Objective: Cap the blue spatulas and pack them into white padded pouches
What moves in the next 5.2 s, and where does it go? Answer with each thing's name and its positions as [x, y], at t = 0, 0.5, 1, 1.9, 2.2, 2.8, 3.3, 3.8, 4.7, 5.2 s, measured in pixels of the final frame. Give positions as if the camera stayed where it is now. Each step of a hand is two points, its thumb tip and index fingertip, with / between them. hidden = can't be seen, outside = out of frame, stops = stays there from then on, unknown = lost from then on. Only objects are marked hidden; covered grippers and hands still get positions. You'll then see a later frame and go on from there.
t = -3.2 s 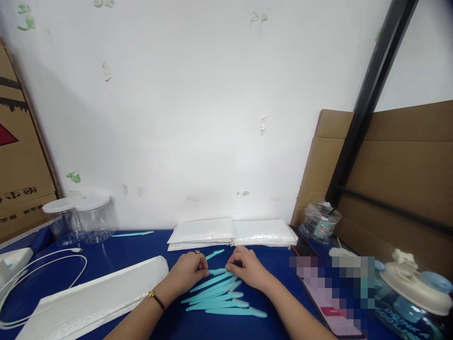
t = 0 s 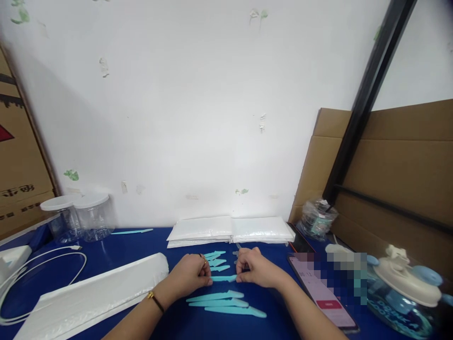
blue spatula: [236, 310] [236, 310] [236, 310] [236, 310] [236, 310] [224, 275] [215, 261] [210, 257] [222, 295] [215, 316]
blue spatula: [219, 303] [219, 303] [219, 303] [222, 275] [216, 269] [217, 282] stops
clear plastic cap: hidden hidden hidden hidden hidden [240, 271] [239, 253] [234, 251] [238, 295] [239, 313]
left hand: [212, 281]/[209, 280] [201, 267]/[200, 260] [212, 285]/[209, 287] [203, 278]/[202, 277] [209, 280]/[206, 270] [213, 279]/[211, 283] [202, 256]/[200, 270] [199, 254]/[197, 266] [208, 291]/[207, 301] [209, 283]/[213, 280]
right hand: [237, 283]/[240, 277] [246, 264]/[246, 262] [240, 292]/[241, 287] [243, 277]/[245, 277] [246, 261]/[246, 261] [242, 278]/[243, 281] [243, 253]/[241, 250] [239, 251]/[241, 253] [238, 269]/[238, 272] [250, 286]/[247, 283]

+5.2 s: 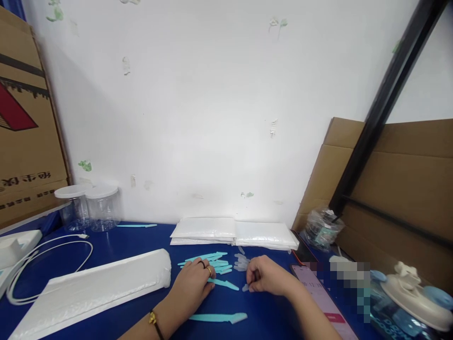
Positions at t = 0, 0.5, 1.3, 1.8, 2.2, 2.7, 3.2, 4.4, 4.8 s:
blue spatula: [222, 283] [222, 284] [217, 298] stops
blue spatula: hidden hidden hidden hidden [214, 262] [216, 257] [220, 263] [216, 301] [216, 301]
clear plastic cap: [246, 287] [243, 284] [238, 296] stops
clear plastic cap: hidden hidden hidden hidden [236, 262] [237, 256] [232, 262] [235, 307] [235, 307]
left hand: [211, 283]/[215, 280] [212, 283]/[212, 284] [211, 287]/[212, 280] [202, 266]/[203, 270] [204, 259]/[202, 268] [210, 259]/[203, 270] [213, 264]/[209, 271] [205, 271]/[202, 279] [204, 271]/[202, 280]
right hand: [251, 291]/[249, 287] [252, 287]/[248, 290] [250, 278]/[247, 282] [250, 267]/[246, 269] [242, 261]/[240, 265] [243, 256]/[242, 256] [238, 263]/[236, 264] [248, 275]/[244, 279] [246, 272]/[244, 277]

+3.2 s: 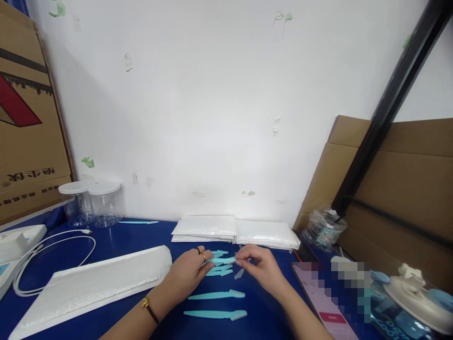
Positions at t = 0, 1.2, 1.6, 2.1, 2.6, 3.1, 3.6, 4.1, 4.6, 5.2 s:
blue spatula: [221, 261] [217, 298] stops
blue spatula: hidden [217, 271] [217, 274] [220, 277] [220, 262] [217, 253] [217, 254] [221, 267] [218, 302] [218, 302]
clear plastic cap: [233, 260] [235, 304] [235, 304] [235, 304] [235, 304] [235, 304] [235, 304] [235, 304] hidden hidden
clear plastic cap: [239, 274] [238, 273] [238, 272] [233, 276] [232, 262] [243, 250] [240, 253] [233, 266] [235, 308] [235, 308]
left hand: [214, 262]/[210, 268] [205, 268]/[202, 276] [205, 268]/[203, 277] [208, 274]/[207, 281] [212, 257]/[206, 268] [209, 253]/[201, 265] [206, 251]/[202, 262] [212, 265]/[209, 276] [204, 275]/[208, 270] [203, 267]/[200, 275]
right hand: [238, 261]/[237, 262] [248, 273]/[245, 277] [247, 270]/[244, 275] [239, 276]/[237, 281] [237, 262]/[234, 261] [250, 253]/[245, 252] [246, 250]/[243, 257] [237, 261]/[239, 269] [250, 264]/[247, 264] [245, 268]/[239, 274]

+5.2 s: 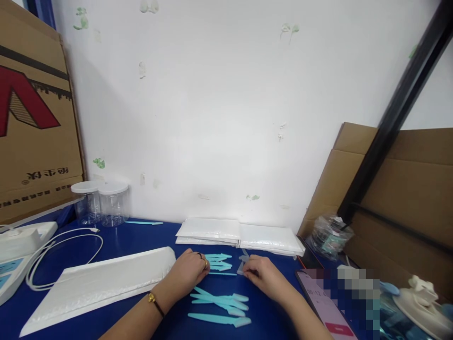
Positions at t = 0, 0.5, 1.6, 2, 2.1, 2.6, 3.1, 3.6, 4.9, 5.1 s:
blue spatula: [220, 274] [221, 275] [218, 293] stops
blue spatula: hidden hidden [217, 270] [217, 273] [216, 274] [221, 276] [216, 287] stops
blue spatula: hidden hidden hidden hidden hidden hidden [216, 263] [219, 271] [221, 277] [221, 277]
clear plastic cap: [241, 272] [239, 275] [238, 290] [238, 290] [238, 290] [238, 290] [238, 290] [238, 290] hidden hidden
clear plastic cap: hidden hidden [242, 273] [242, 270] [238, 274] [232, 276] [235, 285] [235, 285] hidden hidden
clear plastic cap: hidden hidden hidden hidden hidden hidden [250, 260] [240, 272] [238, 277] [238, 277]
left hand: [208, 269]/[204, 277] [208, 269]/[204, 278] [209, 270]/[209, 273] [206, 271]/[206, 278] [206, 271]/[206, 278] [212, 273]/[211, 280] [205, 264]/[207, 265] [204, 270]/[204, 272] [206, 263]/[210, 258] [207, 264]/[210, 263]
right hand: [249, 273]/[243, 279] [248, 275]/[242, 282] [250, 274]/[243, 274] [249, 273]/[246, 272] [247, 275]/[247, 276] [239, 278]/[237, 281] [257, 262]/[253, 261] [247, 275]/[245, 275] [245, 269]/[243, 269] [243, 269]/[240, 270]

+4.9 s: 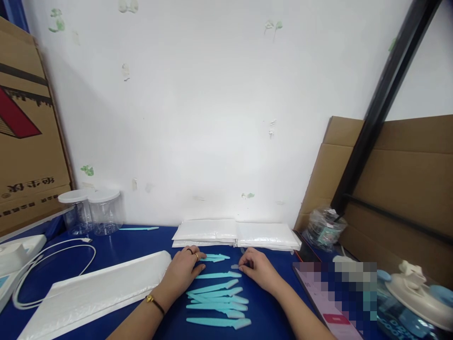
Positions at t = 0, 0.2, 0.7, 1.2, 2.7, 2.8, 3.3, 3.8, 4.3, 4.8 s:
blue spatula: [211, 260] [212, 264] [217, 270] [216, 274] [216, 274] [216, 274] [216, 274] hidden hidden hidden
blue spatula: [216, 256] [216, 256] [216, 256] [217, 256] [218, 266] [218, 267] [217, 269] hidden hidden hidden
clear plastic cap: hidden hidden hidden [244, 251] [231, 266] [231, 266] [224, 268] hidden hidden hidden
bunch of blue spatulas: hidden hidden hidden hidden hidden hidden hidden [222, 309] [221, 335] [221, 296]
left hand: [204, 265]/[208, 259] [204, 266]/[208, 264] [208, 269]/[210, 269] [206, 261]/[212, 255] [203, 267]/[206, 267] [203, 267]/[207, 267] [205, 268]/[210, 270] outside/[222, 284] outside/[221, 335] [237, 318]/[230, 315]
right hand: [244, 268]/[241, 268] [241, 269]/[239, 269] [233, 270]/[230, 271] [251, 254]/[241, 252] [237, 269]/[236, 268] [236, 270]/[235, 268] [228, 269]/[228, 270] outside/[221, 281] outside/[225, 335] [230, 336]/[223, 272]

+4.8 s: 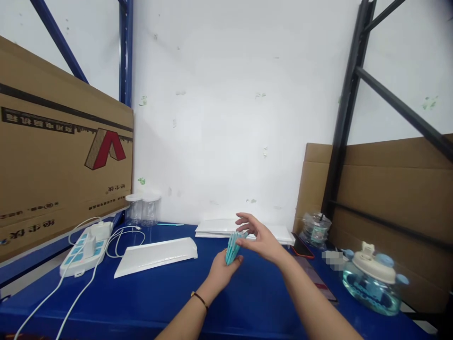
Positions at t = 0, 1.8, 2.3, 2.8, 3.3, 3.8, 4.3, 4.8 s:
bunch of blue spatulas: [232, 248] hidden [358, 294] [258, 267] [240, 282] [248, 281] hidden hidden
white padded pouch: [157, 256] [201, 270] [224, 292] [244, 313] [240, 315] [240, 318] [244, 312] [236, 317]
left hand: [241, 257]/[238, 260] [201, 234]/[217, 226] [215, 296]/[248, 280] outside/[267, 328] [220, 338]/[266, 321] [218, 339]/[267, 322] unknown

